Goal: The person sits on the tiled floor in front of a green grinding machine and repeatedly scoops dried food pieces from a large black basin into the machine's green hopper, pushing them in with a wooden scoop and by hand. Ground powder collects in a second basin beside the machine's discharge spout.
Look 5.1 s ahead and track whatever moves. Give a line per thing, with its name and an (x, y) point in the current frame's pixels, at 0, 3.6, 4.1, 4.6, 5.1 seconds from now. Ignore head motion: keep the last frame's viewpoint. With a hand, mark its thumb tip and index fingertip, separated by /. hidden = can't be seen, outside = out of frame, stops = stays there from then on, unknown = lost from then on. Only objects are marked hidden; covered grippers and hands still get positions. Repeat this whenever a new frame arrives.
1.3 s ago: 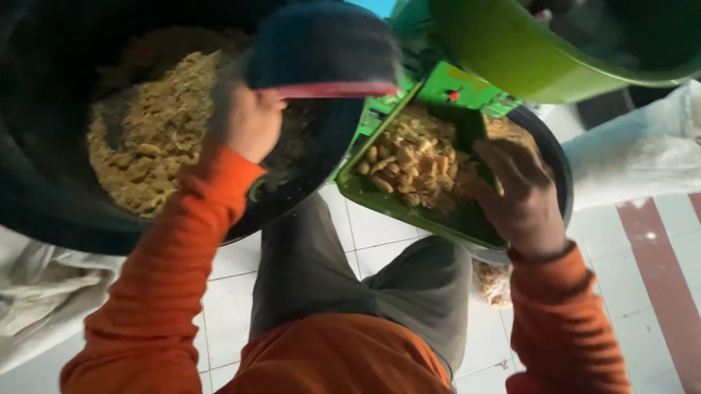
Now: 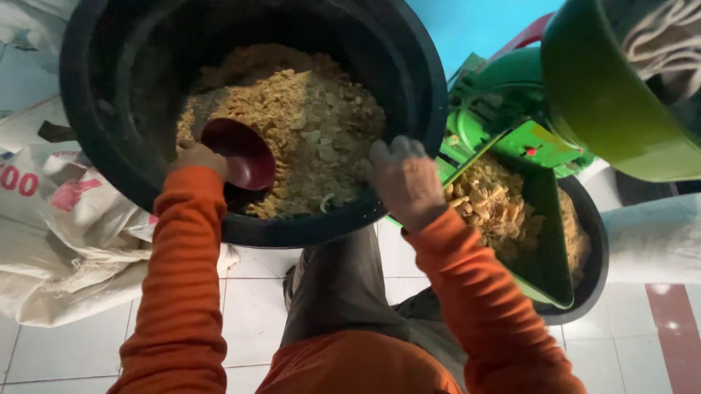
dark red plastic scoop: (238, 156) hidden hidden hidden (215, 153)
right hand: (371, 165)/(383, 162) (405, 166)/(413, 162) (411, 163)/(415, 160) (415, 162)/(417, 159) (398, 238)/(398, 239)

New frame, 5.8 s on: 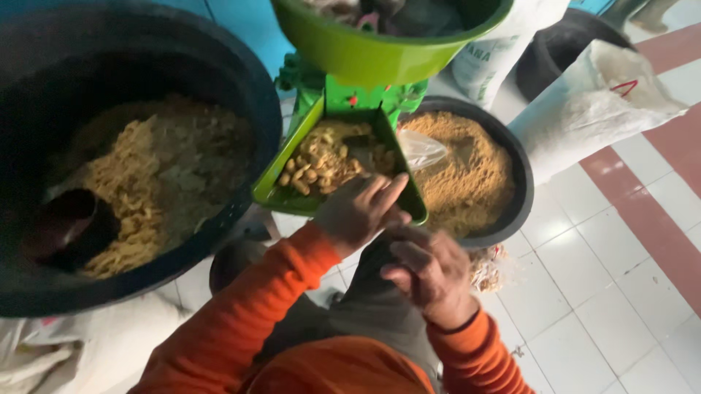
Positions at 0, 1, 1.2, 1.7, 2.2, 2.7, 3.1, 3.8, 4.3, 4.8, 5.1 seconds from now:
long wooden spatula: (386, 213) (420, 178) (405, 177) (392, 172) (410, 177) (380, 172) (388, 169) (396, 173) (355, 179) (336, 164) (331, 166)
batch of dried food pieces: (329, 159) (348, 170) (345, 171) (344, 168) (346, 169) (338, 175) (343, 172) (339, 172) (311, 175) (306, 161) (307, 160)
left hand: (404, 218)/(405, 177) (345, 125)/(340, 127) (334, 118)/(331, 122) (339, 117)/(337, 121) (326, 131)/(326, 129) (322, 146)/(317, 149) (322, 162)/(320, 163) (338, 131)/(333, 133) (311, 140)/(318, 134) (315, 138)/(322, 129) (316, 139)/(323, 129)
right hand: (377, 264)/(398, 241) (444, 187)/(455, 186) (418, 186)/(427, 184) (413, 185)/(424, 181) (422, 181)/(432, 179) (394, 188)/(401, 183) (396, 184)/(399, 181) (407, 193)/(408, 187) (390, 214)/(404, 209) (378, 216)/(385, 198) (368, 225)/(375, 213)

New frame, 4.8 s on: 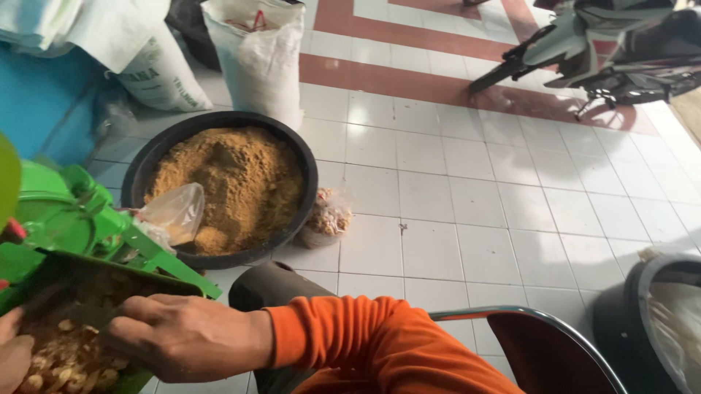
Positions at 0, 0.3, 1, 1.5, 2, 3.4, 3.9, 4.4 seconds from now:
long wooden spatula: (101, 320) (107, 324) (92, 333) (96, 304) (104, 311) hidden hidden hidden
batch of dried food pieces: (66, 356) (67, 353) (93, 346) (96, 343) (101, 340) (74, 325) stops
left hand: (52, 322)/(51, 304) (54, 321)/(51, 303) (37, 309)/(23, 291) (59, 309)/(44, 297) (65, 314)/(69, 307) (104, 328)/(84, 320) (56, 358)/(47, 362) (102, 319)/(102, 325)
right hand: (141, 359)/(123, 342) (151, 368)/(140, 355) (139, 346)/(124, 339) (147, 306)/(134, 300) (150, 324)/(137, 321) (126, 306)/(132, 287) unknown

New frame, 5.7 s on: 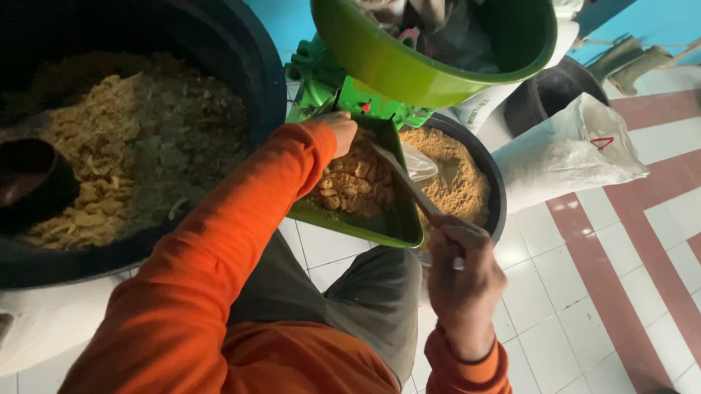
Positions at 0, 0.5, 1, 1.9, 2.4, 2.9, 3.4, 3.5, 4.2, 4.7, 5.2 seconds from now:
long wooden spatula: (418, 197) (404, 192) (387, 190) (424, 206) (429, 195) (511, 232) (435, 191) (426, 185) (404, 172) (384, 166) (421, 184)
left hand: (346, 140)/(344, 140) (336, 145)/(342, 137) (323, 159)/(324, 154) (320, 162)/(328, 158) (316, 162)/(326, 150) (422, 172)/(432, 163) (422, 189)/(425, 178) stops
right hand: (438, 233)/(451, 232) (410, 224)/(421, 218) (390, 215)/(398, 208) (449, 245)/(466, 243) (509, 268)/(508, 272) (562, 282)/(558, 282) (466, 201)/(460, 204) (451, 188)/(447, 191) (424, 180)/(418, 179) (397, 166)/(392, 161) (444, 192)/(438, 192)

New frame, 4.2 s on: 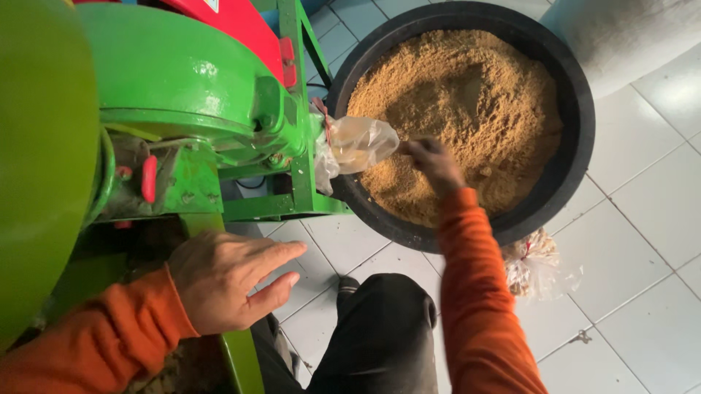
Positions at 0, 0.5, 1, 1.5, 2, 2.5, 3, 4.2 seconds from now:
long wooden spatula: (378, 146) (351, 148) (412, 149) (352, 146) (394, 146) (411, 150) (391, 150) (420, 156)
left hand: (290, 280)/(297, 249) (293, 282)/(300, 249) (292, 286)/(297, 252) (291, 282)/(296, 249) (293, 286)/(296, 254) (382, 155)/(393, 147) (370, 147)/(377, 138) (292, 268)/(288, 229)
right hand: (411, 144)/(405, 144) (368, 139)/(361, 133) (450, 147)/(446, 146) (363, 140)/(368, 118) (415, 145)/(409, 145) (423, 147)/(420, 145) (386, 149)/(383, 151) (422, 160)/(426, 158)

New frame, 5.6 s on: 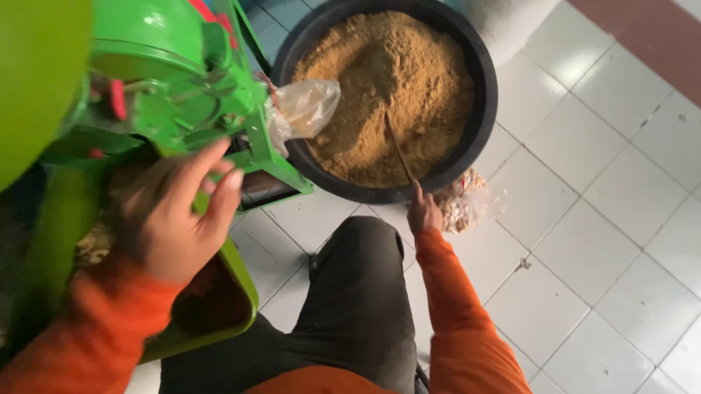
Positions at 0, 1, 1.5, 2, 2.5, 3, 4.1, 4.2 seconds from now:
long wooden spatula: (401, 156) (125, 290) (76, 315) (115, 309) (123, 275) (78, 324) (103, 326) (116, 332)
batch of dried food pieces: (104, 241) (88, 294) (94, 287) (155, 244) (161, 240) (129, 265) (145, 260) (143, 257)
left hand: (228, 176)/(218, 146) (138, 270)/(126, 263) (158, 254)/(151, 259) (191, 207)/(185, 206) (188, 184)/(184, 176) (146, 149)/(155, 142) (170, 171)/(178, 159) (172, 172)/(179, 160)
right hand: (417, 201)/(414, 177) (183, 330)/(150, 318) (135, 350)/(118, 349) (149, 335)/(124, 330) (169, 309)/(140, 300) (145, 364)/(121, 362) (146, 366)/(120, 357) (149, 364)/(122, 354)

